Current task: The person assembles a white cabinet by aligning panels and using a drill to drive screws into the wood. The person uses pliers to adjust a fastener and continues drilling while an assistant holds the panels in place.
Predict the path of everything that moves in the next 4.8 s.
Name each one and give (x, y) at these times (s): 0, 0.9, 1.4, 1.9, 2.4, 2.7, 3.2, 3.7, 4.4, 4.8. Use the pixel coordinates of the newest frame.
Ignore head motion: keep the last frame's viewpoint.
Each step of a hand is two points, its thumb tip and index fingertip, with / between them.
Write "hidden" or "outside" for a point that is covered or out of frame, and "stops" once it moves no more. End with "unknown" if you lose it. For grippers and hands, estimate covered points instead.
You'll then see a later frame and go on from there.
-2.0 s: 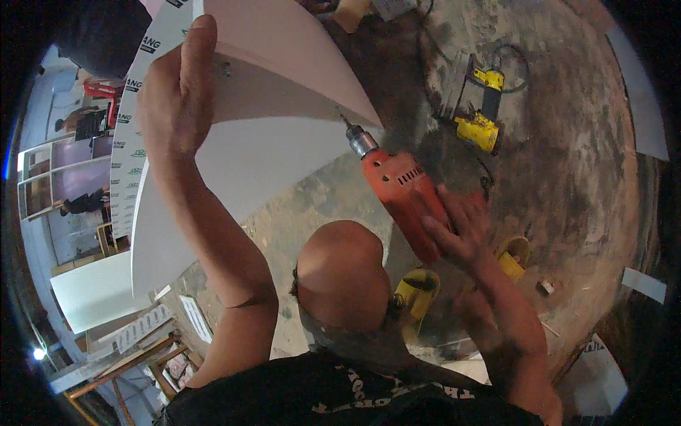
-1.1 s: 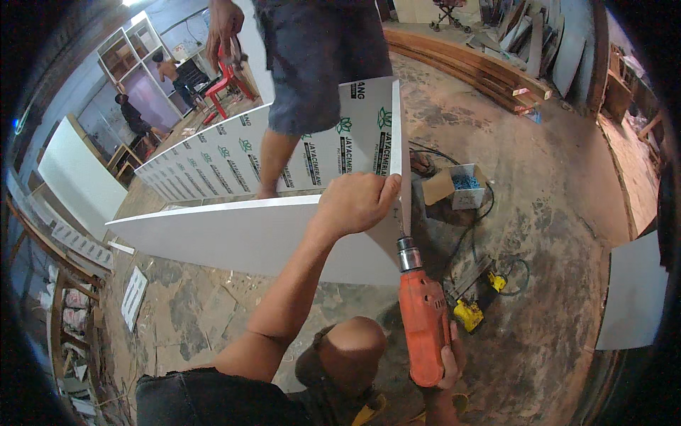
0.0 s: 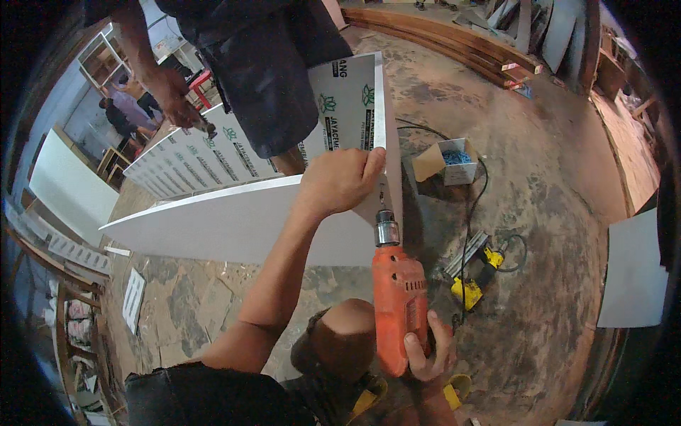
orange electric drill: (399, 296) (473, 317) (491, 340) (517, 352) (443, 321) (409, 316) stops
long white cabinet panel with peeling film: (245, 224) (298, 231) (309, 234) (316, 225) stops
left hand: (381, 151)/(363, 178) (386, 170)/(357, 183) (378, 181)/(349, 183) (353, 188)/(328, 187) (401, 317)/(413, 320) (392, 286)/(391, 288) (396, 282)/(398, 284) stops
right hand: (405, 337)/(407, 334) (480, 346)/(495, 313) (504, 356)/(502, 334) (496, 362)/(491, 348) (460, 353)/(456, 336) (418, 351)/(409, 325) (418, 355)/(406, 331) (416, 357)/(407, 333) stops

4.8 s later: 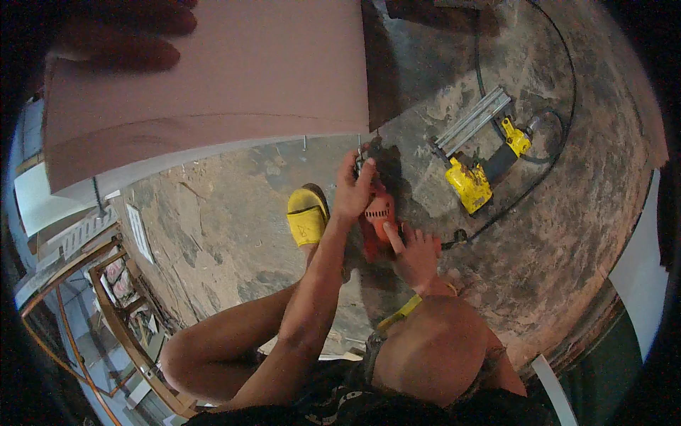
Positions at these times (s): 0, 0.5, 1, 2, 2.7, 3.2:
orange electric drill: (378, 218) (339, 261) (344, 266) (366, 266) (400, 269) (400, 269)
long white cabinet panel with peeling film: (165, 163) (165, 163) (165, 163) (165, 163) (102, 203) (125, 193)
left hand: (372, 160)/(372, 148) (325, 167)/(331, 153) (328, 168)/(329, 151) (330, 152)/(339, 147) (129, 138)/(127, 123) (224, 142)/(185, 117)
right hand: (398, 249)/(387, 223) (378, 277)/(365, 256) (373, 271)/(366, 256) (382, 284)/(382, 259) (451, 264)/(451, 249) unknown

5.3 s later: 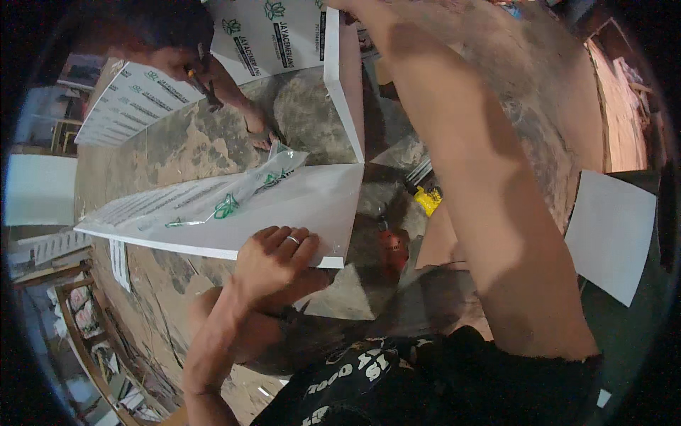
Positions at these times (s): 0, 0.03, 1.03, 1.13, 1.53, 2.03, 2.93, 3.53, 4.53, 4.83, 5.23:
long white cabinet panel with peeling film: (250, 211) (249, 211) (241, 202) (241, 203) (243, 198) (235, 194) (234, 172) (218, 192) (241, 217) (254, 222) (264, 232)
pincer pliers with black and orange handles: (204, 91) (204, 91) (204, 91) (204, 91) (204, 91) (204, 91) hidden hidden (196, 142) (231, 146) (439, 190)
left hand: (315, 269)/(310, 245) (314, 269)/(309, 246) (309, 238)/(314, 219) (309, 238)/(315, 218) (312, 230)/(307, 219) (312, 219)/(303, 202) (312, 196)/(288, 179) (302, 212)/(286, 192) (256, 242)/(231, 222) (247, 242)/(229, 233) (247, 259)/(224, 237)
right hand: outside outside (322, 4)/outside (324, 0)/outside outside (343, 9)/(347, 13) (339, 201)/(348, 183) (351, 208)/(352, 191) (208, 166)/(212, 139) (259, 156)/(253, 147) (450, 190)/(426, 174)

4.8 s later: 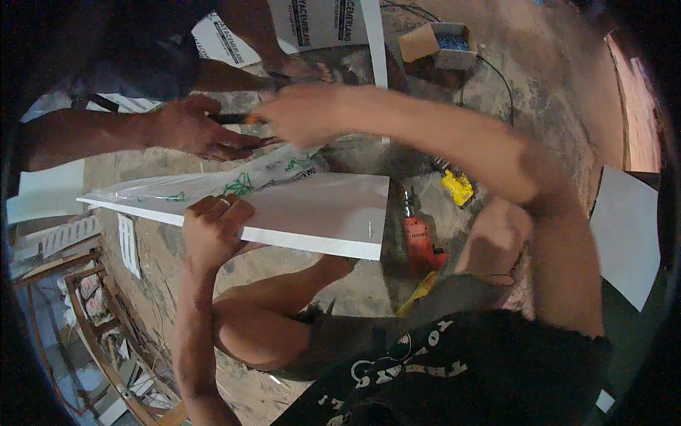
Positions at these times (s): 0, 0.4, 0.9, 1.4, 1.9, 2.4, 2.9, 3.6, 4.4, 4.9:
long white cabinet panel with peeling film: (271, 206) (289, 211) (289, 218) (286, 216) (283, 216) (267, 217) (265, 216) (268, 222) (273, 228) (249, 238)
pincer pliers with black and orange handles: (247, 120) (475, 176) (430, 167) (417, 180) (431, 169) (399, 183) (383, 184) (390, 202) (357, 210) (342, 243)
left hand: (264, 227)/(244, 217) (265, 246)/(239, 222) (252, 243)/(234, 224) (254, 240)/(239, 219) (260, 245)/(239, 221) (259, 247)/(245, 229) (261, 244)/(249, 226) (272, 257)/(247, 232) (263, 255)/(243, 235) (249, 263)/(247, 258)
right hand: (279, 131)/(271, 122) (481, 176)/(457, 157) (436, 174)/(432, 162) (414, 195)/(417, 194) (453, 178)/(440, 174) (446, 154)/(422, 157) (412, 154)/(408, 148) (397, 170)/(385, 165) (352, 176)/(345, 171) (330, 222)/(321, 219)

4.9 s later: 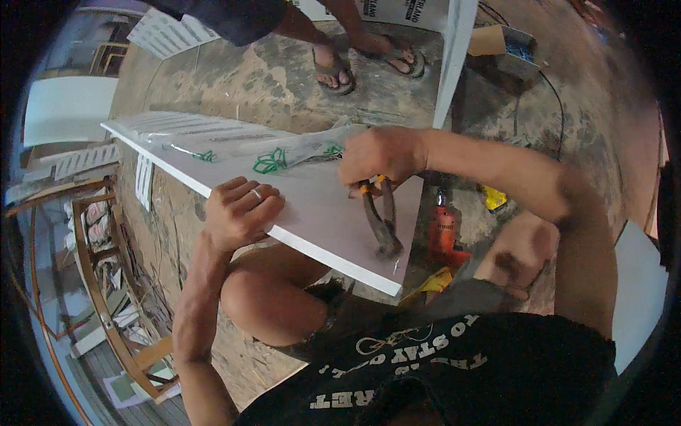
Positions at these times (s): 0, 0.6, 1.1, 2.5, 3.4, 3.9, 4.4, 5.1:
long white cabinet panel with peeling film: (282, 183) (220, 150) (224, 141) (288, 170) (296, 167) (297, 168) stops
pincer pliers with black and orange handles: (380, 211) (460, 190) (504, 179) (442, 186) (455, 183) (438, 200) (436, 218) (493, 167)
left hand: (275, 209)/(274, 203) (360, 170)/(329, 131) (434, 186)/(424, 147) (357, 247)/(364, 226) (357, 234)/(367, 223) (358, 234)/(366, 223) (363, 240)/(368, 219) (355, 232)/(365, 226)
right hand: (369, 188)/(362, 182) (488, 138)/(486, 122) (502, 184)/(495, 173) (480, 144)/(464, 136) (506, 160)/(499, 156) (457, 186)/(460, 184) (463, 223)/(461, 208) (489, 185)/(494, 178)

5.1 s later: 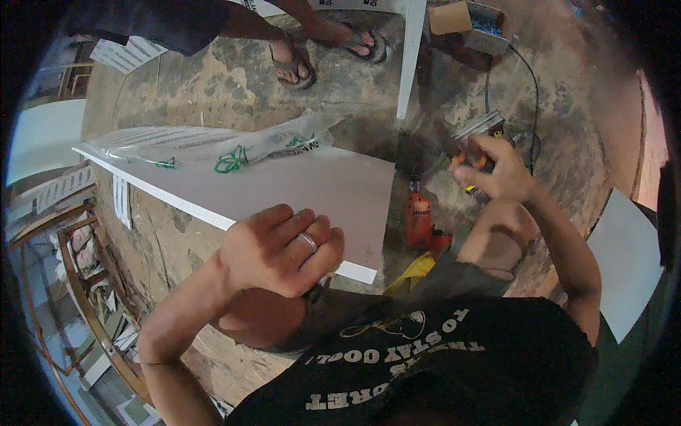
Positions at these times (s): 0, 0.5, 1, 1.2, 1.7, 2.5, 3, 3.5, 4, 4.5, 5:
long white cabinet panel with peeling film: (255, 186) (256, 186) (251, 181) (253, 179) (251, 177) (252, 181) (248, 180) (256, 180) (259, 175) (263, 168) (280, 170)
pincer pliers with black and orange handles: (460, 152) (408, 186) (397, 173) (396, 172) (398, 171) (411, 166) (406, 167) (402, 171) (408, 170) (405, 190) (439, 159)
left hand: (319, 240)/(327, 233) (321, 236)/(327, 227) (322, 233)/(328, 222) (321, 232)/(332, 221) (323, 231)/(333, 221) (333, 234)/(334, 225) (334, 233)/(336, 225) (324, 239)/(332, 228) (323, 231)/(335, 222) (326, 225)/(332, 219) (313, 225)/(327, 216)
right hand: (457, 171)/(462, 163) (460, 162)/(432, 166) (431, 122)/(409, 122) (431, 133)/(410, 132) (433, 122)/(407, 126) (449, 130)/(426, 133) (442, 119)/(423, 131) (437, 120)/(413, 127) (431, 128)/(408, 125) (416, 195)/(414, 177) (463, 176)/(457, 170)

